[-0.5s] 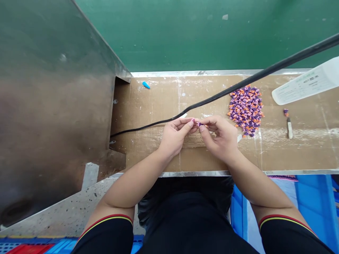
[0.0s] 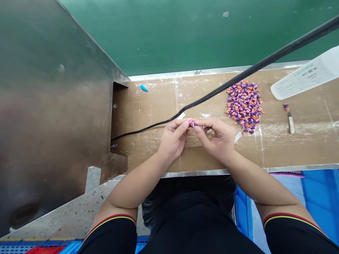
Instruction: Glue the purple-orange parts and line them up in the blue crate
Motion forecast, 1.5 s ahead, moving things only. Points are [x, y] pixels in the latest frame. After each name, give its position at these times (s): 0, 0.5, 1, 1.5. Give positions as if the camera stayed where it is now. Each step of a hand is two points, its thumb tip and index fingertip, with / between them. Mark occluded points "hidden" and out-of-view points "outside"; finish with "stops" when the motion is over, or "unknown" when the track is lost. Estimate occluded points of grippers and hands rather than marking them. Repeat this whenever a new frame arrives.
left hand: [191, 122]/[190, 121] [192, 123]/[191, 122] [194, 125]/[193, 124] [196, 129]/[197, 122]

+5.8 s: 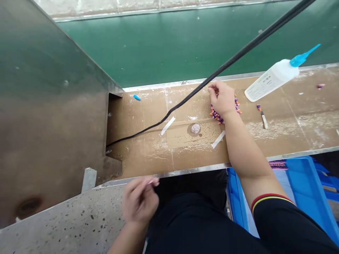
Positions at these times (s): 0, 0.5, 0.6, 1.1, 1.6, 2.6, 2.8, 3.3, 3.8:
small pink part: hidden [188, 131] [186, 131] [182, 126] [178, 122] [176, 124] [177, 124] [178, 123] [180, 123]
purple-orange part: hidden [196, 125] [196, 125] [194, 128] [184, 121] [180, 124] stops
right hand: [208, 91]/[205, 92] [200, 123]/[196, 128] [200, 125]/[196, 129] [195, 127]/[194, 130] [187, 123]/[184, 123] [182, 124]/[179, 126] stops

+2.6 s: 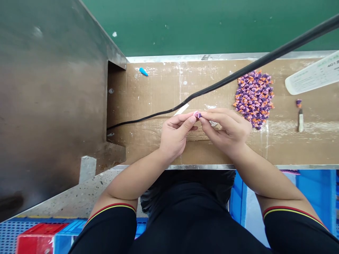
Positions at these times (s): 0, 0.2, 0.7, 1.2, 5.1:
purple-orange part: [199, 116] [200, 117] [202, 117] [204, 116] [255, 171]
left hand: [199, 117]/[197, 114] [199, 118]/[198, 116] [204, 123]/[201, 116] [204, 125]/[202, 114] unknown
right hand: [202, 116]/[198, 118] [201, 117]/[198, 119] [203, 119]/[199, 121] [206, 118]/[200, 120] [256, 172]/[252, 170]

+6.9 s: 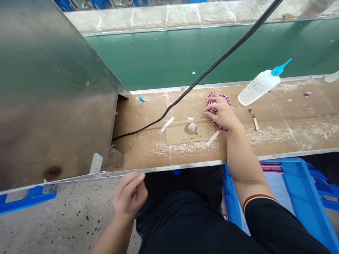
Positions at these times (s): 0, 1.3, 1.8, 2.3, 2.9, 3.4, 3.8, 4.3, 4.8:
purple-orange part: hidden [191, 125] [190, 126] [182, 122] [181, 123] [180, 125] [180, 125] [179, 121] [178, 121]
left hand: [137, 175]/[140, 179] [177, 124]/[182, 121] [180, 123]/[181, 120] [181, 124]/[182, 122] [180, 123]/[179, 123] [177, 118]/[177, 122] stops
right hand: [205, 112]/[204, 113] [192, 125]/[190, 127] [191, 126]/[190, 128] [185, 123]/[181, 124] [183, 124]/[180, 125] [182, 126]/[179, 126] [183, 127]/[179, 126] [181, 123]/[178, 122] [180, 123]/[177, 122]

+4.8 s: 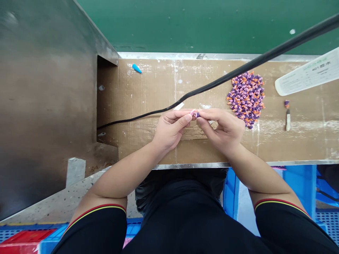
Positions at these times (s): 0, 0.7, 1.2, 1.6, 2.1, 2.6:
purple-orange part: [197, 115] [202, 114] [208, 120] [201, 115] [195, 114] [196, 114]
right hand: [198, 118]/[196, 118] [206, 117]/[202, 118] [209, 121]/[205, 123] [203, 117]/[200, 117] [197, 117]/[196, 117] [197, 116]/[196, 118]

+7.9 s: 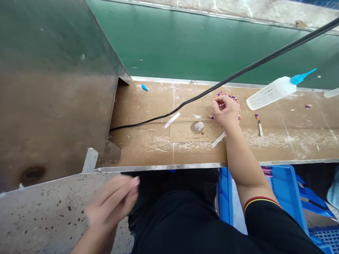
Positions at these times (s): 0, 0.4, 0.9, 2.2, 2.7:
small pink part: [137, 181] [195, 125] [185, 120] stops
purple-orange part: hidden [202, 122] [199, 124] [192, 121] [189, 121]
left hand: [139, 178]/[143, 175] [199, 124]/[197, 123] [190, 120]/[189, 117] [188, 117]/[186, 122] [187, 117]/[186, 120]
right hand: [212, 104]/[210, 103] [203, 122]/[201, 123] [200, 125]/[198, 128] [193, 123]/[192, 122] [189, 123]/[190, 124]

